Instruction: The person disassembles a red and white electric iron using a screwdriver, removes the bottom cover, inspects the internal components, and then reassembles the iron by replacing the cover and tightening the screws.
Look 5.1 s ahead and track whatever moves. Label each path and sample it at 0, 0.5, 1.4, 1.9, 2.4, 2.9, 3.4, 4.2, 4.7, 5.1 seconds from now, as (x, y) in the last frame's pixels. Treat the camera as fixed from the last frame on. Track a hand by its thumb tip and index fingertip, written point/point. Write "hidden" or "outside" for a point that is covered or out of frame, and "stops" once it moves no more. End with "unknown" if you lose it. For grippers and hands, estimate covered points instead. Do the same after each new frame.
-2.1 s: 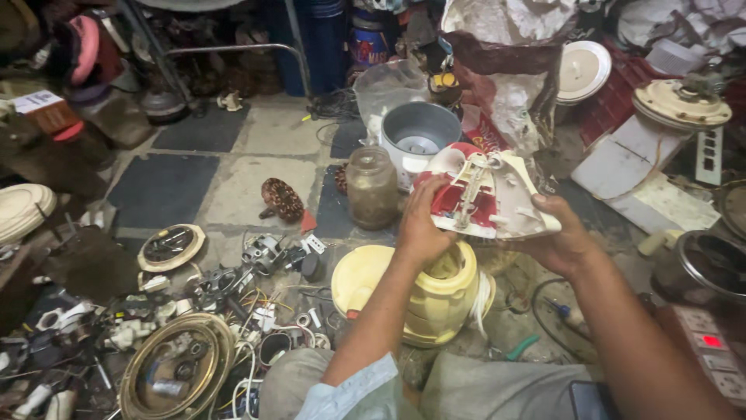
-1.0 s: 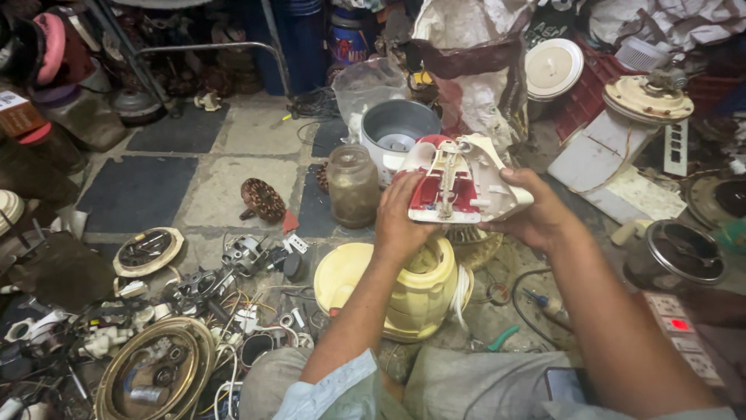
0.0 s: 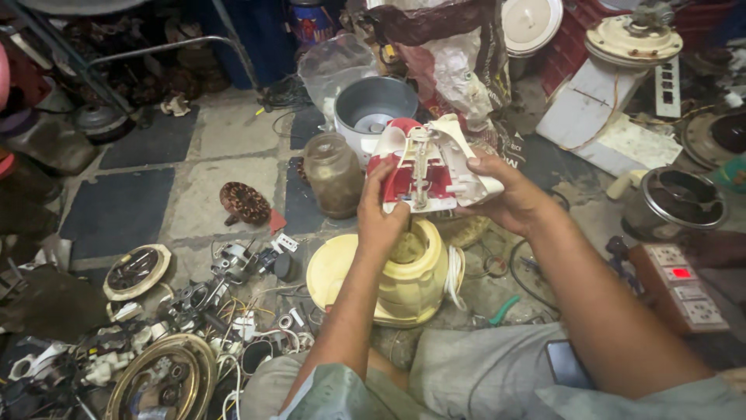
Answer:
red and white electric iron: (414, 167) (413, 167) (422, 167) (420, 168) (419, 168) (419, 168) (420, 168) (406, 173) (376, 186) (377, 187)
cream plastic iron cover: (466, 167) (467, 168) (473, 170) (471, 170) (473, 171) (472, 170) (473, 169) (460, 170) (447, 202) (462, 225)
left hand: (400, 203)/(391, 165) (404, 196)/(390, 164) (398, 145)/(406, 146) (390, 136)/(407, 154) (386, 136)/(406, 155) (388, 138)/(409, 154) (389, 140)/(407, 154) (388, 164)/(394, 167) (399, 208)/(402, 199) (411, 219)/(412, 209)
right hand: (476, 163)/(449, 151) (477, 162)/(451, 154) (485, 163)/(455, 160) (485, 167)/(453, 157) (486, 167)/(453, 159) (488, 167)/(454, 163) (487, 168)/(456, 164) (474, 182)/(434, 150) (438, 244)/(459, 165) (441, 269)/(486, 192)

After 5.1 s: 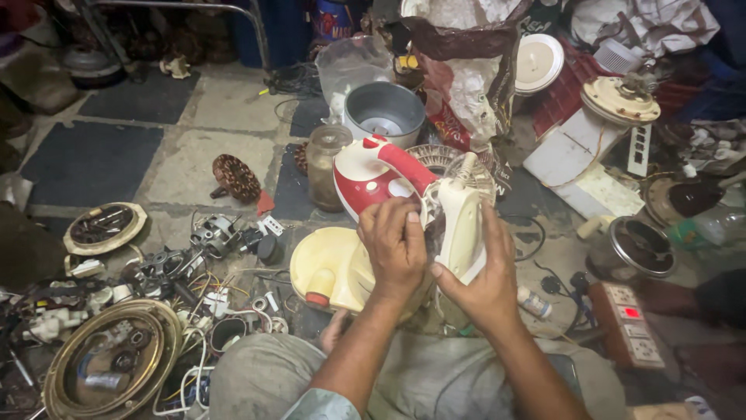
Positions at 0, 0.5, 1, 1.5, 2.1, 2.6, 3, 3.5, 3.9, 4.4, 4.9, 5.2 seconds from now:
red and white electric iron: (388, 182) (387, 182) (384, 183) (384, 185) (386, 187) (384, 189) (381, 187) (387, 183) (388, 179) (388, 202) (398, 225) (401, 229)
cream plastic iron cover: (462, 231) (452, 232) (455, 231) (446, 219) (438, 219) (443, 217) (436, 219) (420, 236) (414, 228) (444, 231) (457, 240) (458, 243)
left hand: (415, 218)/(417, 208) (417, 218)/(417, 206) (417, 216)/(421, 209) (443, 237)/(421, 209) (436, 243)/(419, 210) (433, 255)/(416, 214) (426, 251)/(409, 215) (408, 248)/(398, 209) (410, 234)/(388, 192) (440, 259)/(422, 218) (419, 166)/(400, 173) (414, 165)/(400, 173)
right hand: (435, 269)/(488, 204) (421, 274)/(477, 204) (426, 270)/(476, 203) (429, 251)/(472, 199) (444, 213)/(442, 195) (420, 228)/(447, 192) (421, 235)/(449, 186) (436, 230)/(434, 200) (447, 246)/(443, 225) (425, 234)/(466, 190) (439, 239)/(464, 197) (442, 239)/(463, 200)

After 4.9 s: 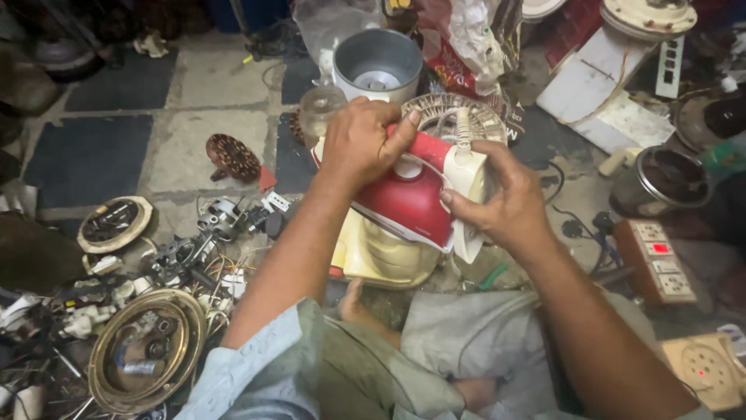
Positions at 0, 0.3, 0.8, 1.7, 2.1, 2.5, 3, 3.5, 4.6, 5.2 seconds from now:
red and white electric iron: (402, 187) (406, 190) (403, 187) (409, 192) (408, 189) (405, 184) (403, 182) (404, 179) (392, 153) (398, 151)
cream plastic iron cover: (467, 196) (469, 198) (469, 197) (473, 199) (472, 199) (473, 193) (470, 189) (472, 187) (452, 179) (450, 192)
left hand: (419, 119)/(399, 129) (412, 118)/(398, 130) (405, 118)/(397, 129) (411, 123)/(400, 137) (408, 116)/(401, 129) (407, 113)/(401, 126) (406, 115)/(399, 123) (401, 110)/(397, 117) (446, 195)/(421, 160) (436, 197)/(415, 161)
right hand: (449, 196)/(472, 148) (451, 196)/(471, 151) (453, 197)/(466, 155) (459, 195)/(477, 153) (467, 187)/(478, 152) (485, 156)/(476, 145) (488, 148)/(466, 141) (501, 136)/(473, 132) (471, 162)/(463, 144) (466, 165)/(461, 158)

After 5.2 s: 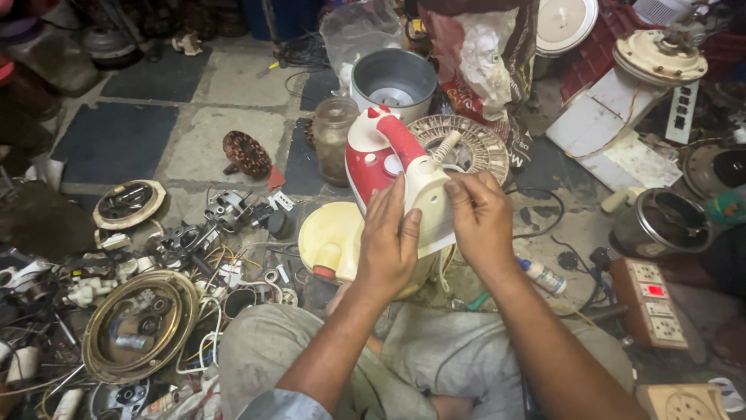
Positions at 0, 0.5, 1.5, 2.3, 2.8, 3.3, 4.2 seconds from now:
cream plastic iron cover: (431, 208) (428, 203) (418, 202) (404, 211) (414, 213) (435, 208) (436, 203)
green-handled screwdriver with yellow sleeve: hidden hidden hidden outside outside outside (552, 279)
left hand: (416, 211)/(401, 174) (416, 213)/(403, 178) (428, 218)/(383, 147) (396, 224)/(365, 167) (410, 216)/(382, 163) (430, 210)/(398, 150) (433, 210)/(405, 150)
right hand: (449, 184)/(446, 177) (452, 191)/(453, 169) (439, 187)/(436, 172) (650, 397)/(654, 387) outside (710, 349)/(730, 330) (511, 295)/(519, 270)

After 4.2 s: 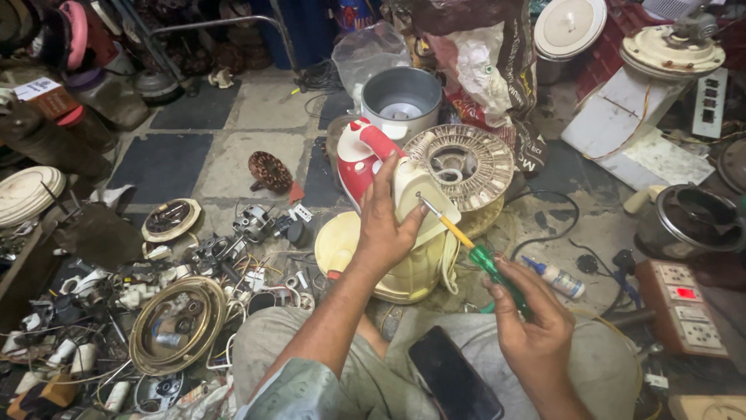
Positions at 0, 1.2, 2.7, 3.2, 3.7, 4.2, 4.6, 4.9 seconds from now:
red and white electric iron: (373, 166) (369, 169) (354, 168) stops
cream plastic iron cover: (424, 203) (421, 204) (408, 203) stops
green-handled screwdriver with yellow sleeve: (476, 251) (446, 252) (379, 233) (379, 234) (362, 238) (366, 242) (378, 239) (375, 241)
left hand: (423, 210)/(391, 155) (420, 211)/(388, 155) (414, 212)/(378, 157) (416, 210)/(361, 157) stops
right hand: (496, 288)/(502, 263) (469, 269)/(471, 274) (462, 253)/(488, 254) (462, 249)/(490, 249) (453, 261)/(482, 242) (457, 258)/(482, 246) (468, 243)/(478, 238) (459, 251)/(479, 245)

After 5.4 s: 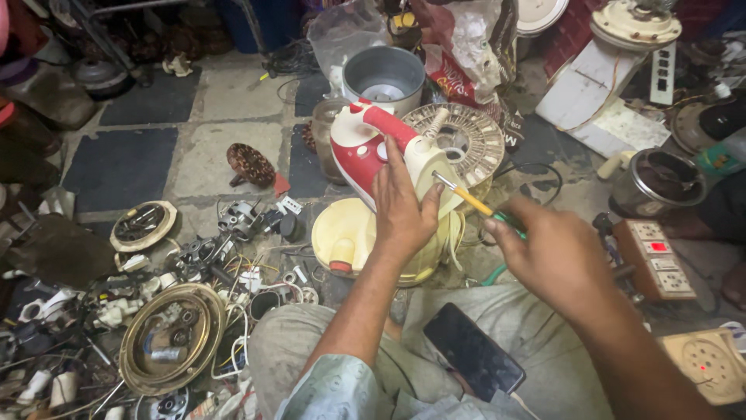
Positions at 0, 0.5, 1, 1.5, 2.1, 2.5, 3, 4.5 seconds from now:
red and white electric iron: (375, 152) (372, 151) (370, 151) (368, 150) (368, 151) (367, 149) (368, 150) (409, 162)
cream plastic iron cover: (435, 178) (432, 178) (432, 178) (429, 177) (429, 178) (429, 177) (431, 178) (405, 192)
green-handled screwdriver with yellow sleeve: (490, 213) (484, 218) (485, 224) (477, 217) (472, 214) (481, 228) (476, 221) outside
left hand: (438, 189)/(384, 138) (436, 188)/(384, 138) (437, 189)/(385, 138) (436, 189)/(384, 136) (436, 189)/(383, 136) (436, 189)/(384, 136) (434, 189)/(383, 136) (407, 203)/(389, 184)
right hand: (488, 227)/(503, 217) (482, 234)/(493, 211) (486, 222)/(483, 228) (480, 217)/(476, 223) (480, 215)/(483, 211) (479, 219)/(474, 228) (475, 227)/(474, 214) (625, 356)/(628, 350)

